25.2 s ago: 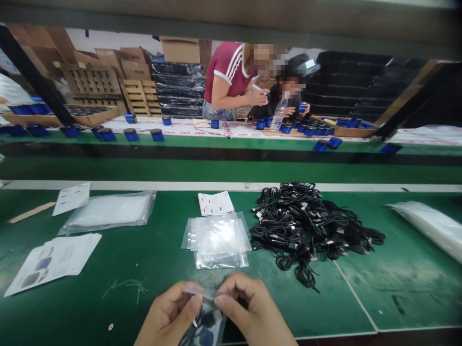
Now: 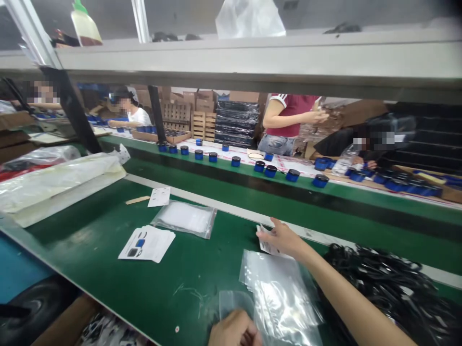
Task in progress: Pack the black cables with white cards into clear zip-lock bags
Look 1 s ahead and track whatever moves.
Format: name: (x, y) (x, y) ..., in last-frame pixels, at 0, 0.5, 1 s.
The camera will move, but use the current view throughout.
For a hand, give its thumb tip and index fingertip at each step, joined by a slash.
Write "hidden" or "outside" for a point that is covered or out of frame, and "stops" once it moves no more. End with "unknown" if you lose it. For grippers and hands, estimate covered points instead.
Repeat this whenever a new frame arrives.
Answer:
right hand: (258, 231)/(270, 219) (271, 226)/(272, 228) unknown

